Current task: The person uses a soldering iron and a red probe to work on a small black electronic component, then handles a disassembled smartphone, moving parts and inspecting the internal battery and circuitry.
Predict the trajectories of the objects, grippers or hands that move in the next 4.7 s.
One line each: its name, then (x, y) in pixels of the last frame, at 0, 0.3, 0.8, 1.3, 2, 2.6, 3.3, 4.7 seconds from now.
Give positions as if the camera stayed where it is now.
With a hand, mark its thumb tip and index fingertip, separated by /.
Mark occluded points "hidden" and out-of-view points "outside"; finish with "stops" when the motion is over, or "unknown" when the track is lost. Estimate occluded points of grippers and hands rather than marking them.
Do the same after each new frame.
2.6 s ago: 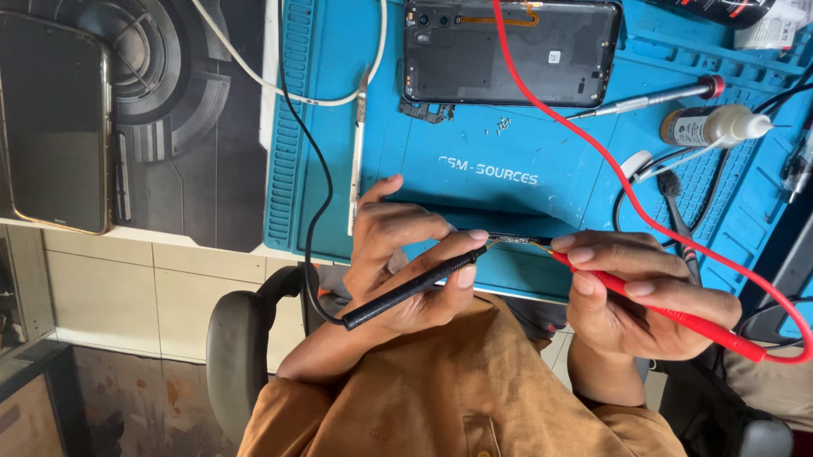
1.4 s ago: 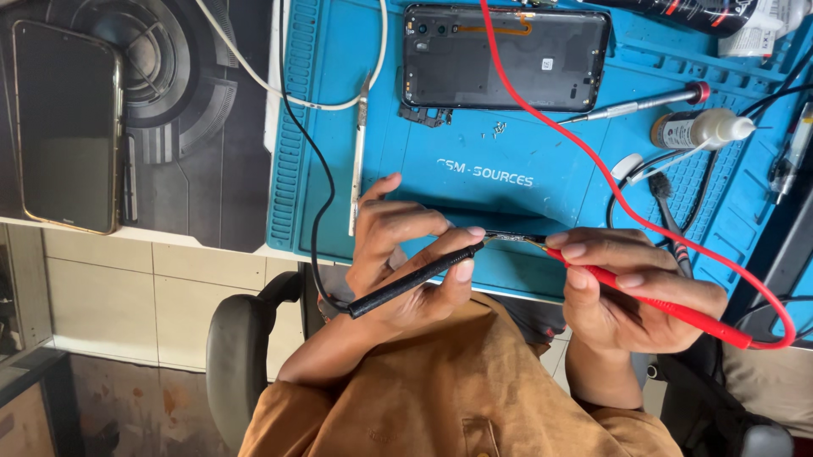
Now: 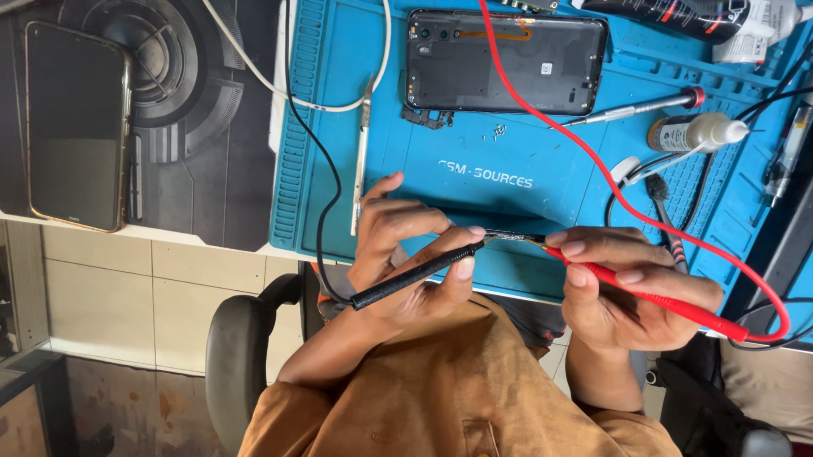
red multimeter probe: (643, 292) (641, 291) (642, 293) (652, 294) (643, 259) (638, 230) (396, 280) (106, 124)
black multimeter probe: (418, 273) (418, 272) (417, 273) (417, 274) (401, 273) (393, 207) (313, 256) outside
opened smartphone with exposed battery: (498, 235) (498, 235) (499, 235) (499, 235) (512, 230) (490, 221) (421, 278) (587, 256)
left hand: (473, 257)/(476, 233) (472, 258)/(475, 233) (472, 260)/(475, 234) (473, 260)/(475, 233) (465, 263)/(471, 238) (406, 228)/(421, 231) (342, 283)/(329, 257) outside/(21, 145)
right hand: (582, 264)/(639, 270) (581, 265)/(638, 271) (580, 265)/(638, 272) (598, 265)/(656, 269) (603, 236)/(610, 224) (601, 198)/(592, 195) (421, 230)/(416, 196) (538, 204)/(528, 185)

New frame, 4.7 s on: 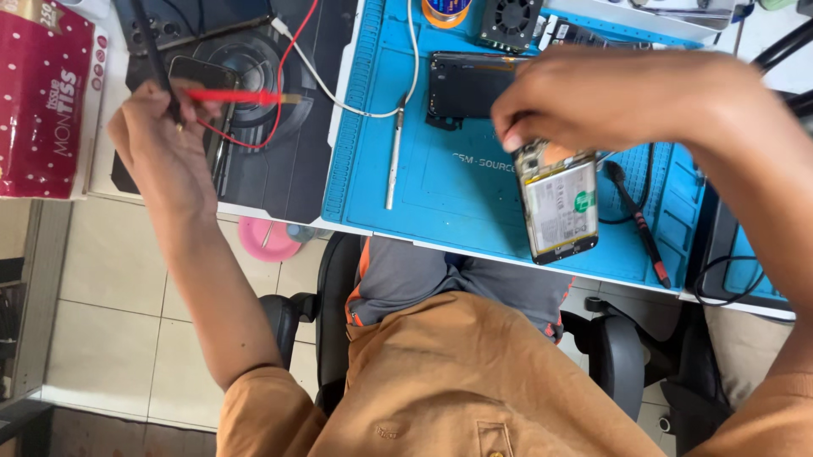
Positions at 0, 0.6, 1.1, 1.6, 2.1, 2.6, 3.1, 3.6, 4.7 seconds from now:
red multimeter probe: (235, 96) (262, 168) (277, 166) (278, 157) stops
black multimeter probe: (152, 53) (203, 162) (281, 156) (283, 142) stops
opened smartphone with exposed battery: (556, 193) (508, 222) (525, 195) (512, 187) (506, 186) (511, 197) stops
small black plastic motherboard cover: (443, 122) (443, 122) (443, 122) (443, 122) (443, 122) (445, 120) (448, 118) (450, 116) (453, 105)
silver precision screwdriver with red cap: (586, 116) (586, 116) (586, 116) (586, 116) (586, 116) (586, 116) (586, 116) (594, 112) (546, 110)
left hand: (152, 91)/(175, 109) (212, 175)/(217, 180) (288, 185)/(267, 192) (436, 196)/(437, 123) (453, 213)/(478, 108) (475, 136)/(473, 122) (476, 130)/(475, 125) (438, 118)/(438, 105) (440, 113)/(445, 106)
right hand: (517, 145)/(509, 140) (441, 199)/(446, 194) (462, 208)/(448, 186) (484, 227)/(487, 173) (518, 234)/(539, 154) (573, 202)/(596, 178) (599, 149)/(598, 123) (600, 134)/(586, 105) (533, 112)/(552, 100)

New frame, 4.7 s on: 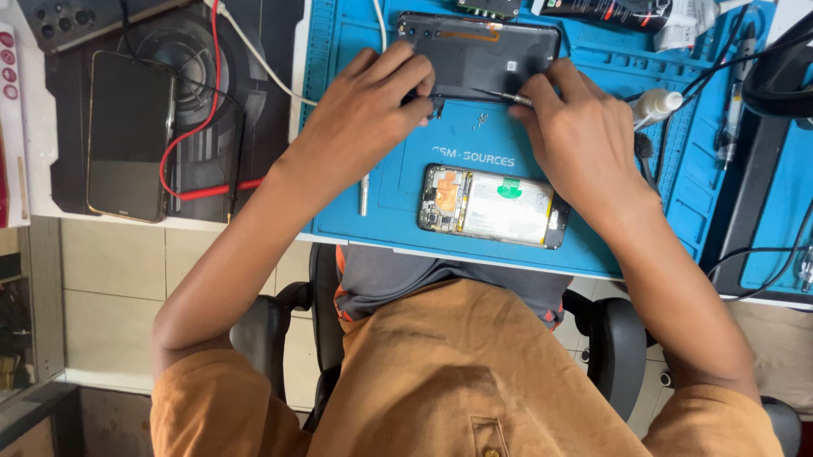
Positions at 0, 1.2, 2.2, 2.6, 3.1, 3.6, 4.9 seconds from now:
small black plastic motherboard cover: (428, 105) (439, 141) (447, 197) (446, 193) (445, 191) (445, 190) (435, 197)
silver precision screwdriver with red cap: (531, 103) (554, 109) (491, 157) (484, 150) (480, 150) (532, 127) (637, 178)
left hand: (411, 120)/(416, 112) (397, 153)/(398, 143) (431, 201)/(431, 173) (437, 220)/(442, 161) (437, 225)/(447, 156) (443, 223)/(443, 164) (449, 236)/(444, 143)
right hand: (515, 112)/(535, 98) (517, 117)/(537, 105) (463, 170)/(454, 160) (458, 165)/(462, 153) (455, 164)/(461, 153) (517, 139)/(514, 112) (714, 226)/(748, 199)

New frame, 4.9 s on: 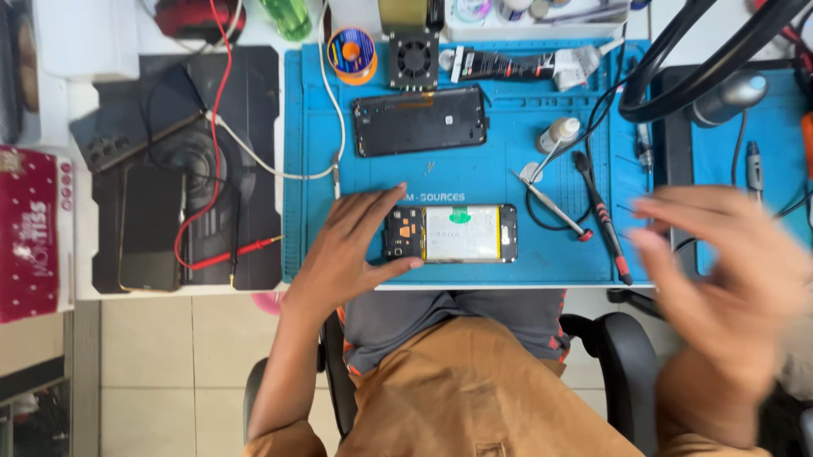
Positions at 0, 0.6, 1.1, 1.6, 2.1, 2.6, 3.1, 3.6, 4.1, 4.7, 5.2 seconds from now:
opened smartphone with exposed battery: (450, 234) (460, 230) (460, 230) (449, 224) (449, 221) (452, 219) (461, 223) (455, 222) (454, 219) (459, 210) (457, 220)
small black plastic motherboard cover: (404, 232) (410, 227) (410, 227) (410, 227) (408, 221) (411, 225) (415, 236) (397, 185) (400, 111) (378, 115) (378, 115)
silver craft knife: (337, 185) (341, 193) (298, 155) (309, 125) (295, 128) stops
left hand: (419, 265)/(401, 185) (345, 202)/(328, 173) (302, 162)/(278, 131) (348, 149)/(316, 106) (400, 267)/(428, 209) (391, 262)/(430, 204) (403, 227)/(436, 208) (400, 178)/(400, 162) (398, 121)/(383, 92) (418, 253)/(385, 142) (436, 258)/(406, 149)
right hand: (630, 225)/(648, 198) (693, 246)/(708, 224) (576, 217)/(584, 197) (462, 266)/(463, 207) (457, 255)/(457, 188) (458, 256)/(461, 183) (460, 257)/(462, 189) (461, 258)/(460, 195) (462, 258)/(454, 195) (467, 250)/(485, 170) (480, 268)/(502, 184)

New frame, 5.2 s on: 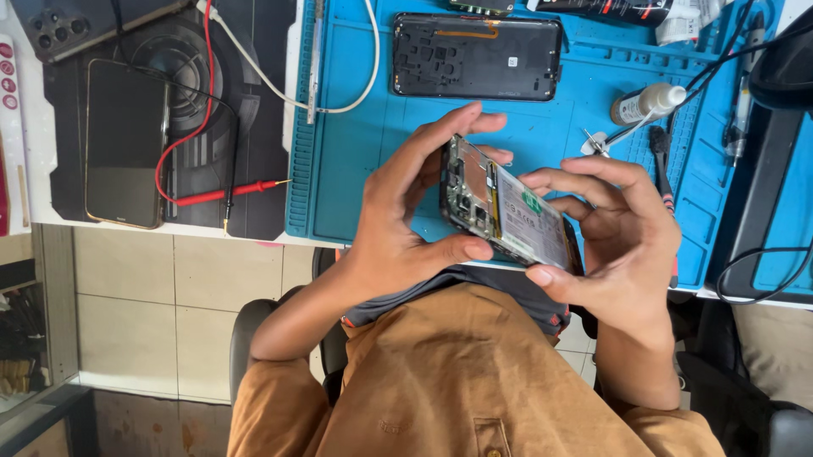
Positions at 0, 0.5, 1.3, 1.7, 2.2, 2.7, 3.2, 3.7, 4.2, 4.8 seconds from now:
opened smartphone with exposed battery: (511, 211) (522, 225) (523, 224) (518, 220) (519, 214) (518, 213) (515, 207) (535, 190) (527, 173) (472, 180)
left hand: (490, 265)/(466, 114) (524, 231)/(488, 104) (524, 208)/(494, 95) (522, 192)/(494, 88) (519, 181)/(489, 76) (519, 179)/(484, 69) (519, 187)/(479, 59) (533, 220)/(493, 80) (518, 231)/(498, 147) (447, 223)/(450, 186)
right hand: (528, 271)/(571, 171) (551, 281)/(569, 180) (555, 298)/(565, 183) (544, 305)/(571, 158) (535, 297)/(565, 154) (530, 293)/(560, 151) (527, 290)/(568, 156) (530, 275)/(582, 152) (505, 250)/(554, 151) (446, 247)/(522, 159)

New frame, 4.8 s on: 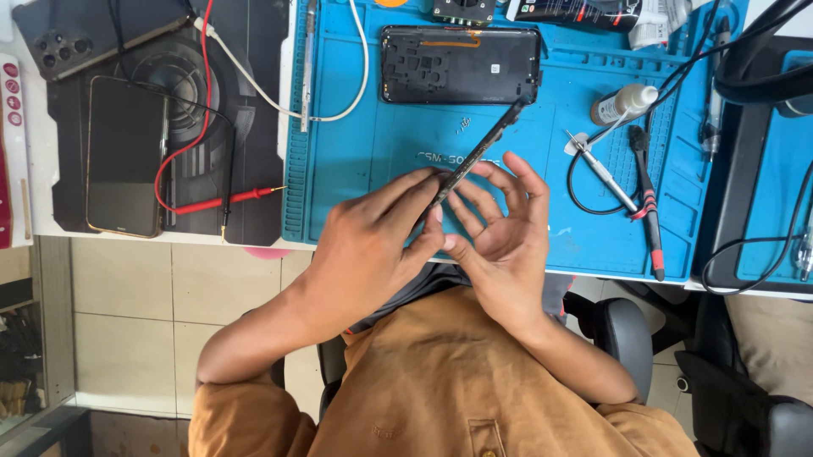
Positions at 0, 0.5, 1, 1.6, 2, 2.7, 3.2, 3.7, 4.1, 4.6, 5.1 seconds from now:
opened smartphone with exposed battery: (460, 174) (430, 160) (451, 167) (461, 162) (460, 158) (461, 160) (453, 160) (488, 172) (487, 170) (506, 174) (500, 165)
left hand: (437, 215)/(438, 180) (396, 172)/(402, 155) (425, 173)/(435, 156) (429, 169)/(439, 145) (438, 168)/(443, 144) (444, 166)/(442, 138) (416, 152)/(419, 130) (447, 213)/(436, 173) (469, 214)/(450, 152) (482, 217)/(463, 165) (475, 213)/(466, 164)
right hand: (438, 240)/(507, 154) (554, 190)/(576, 174) (510, 183)/(539, 144) (484, 171)/(496, 151) (483, 170)/(497, 148) (491, 169)/(515, 138) (506, 180)/(572, 102) (511, 178)/(549, 112) (497, 163)/(516, 144) (522, 159)/(530, 147) (511, 157)/(523, 144)

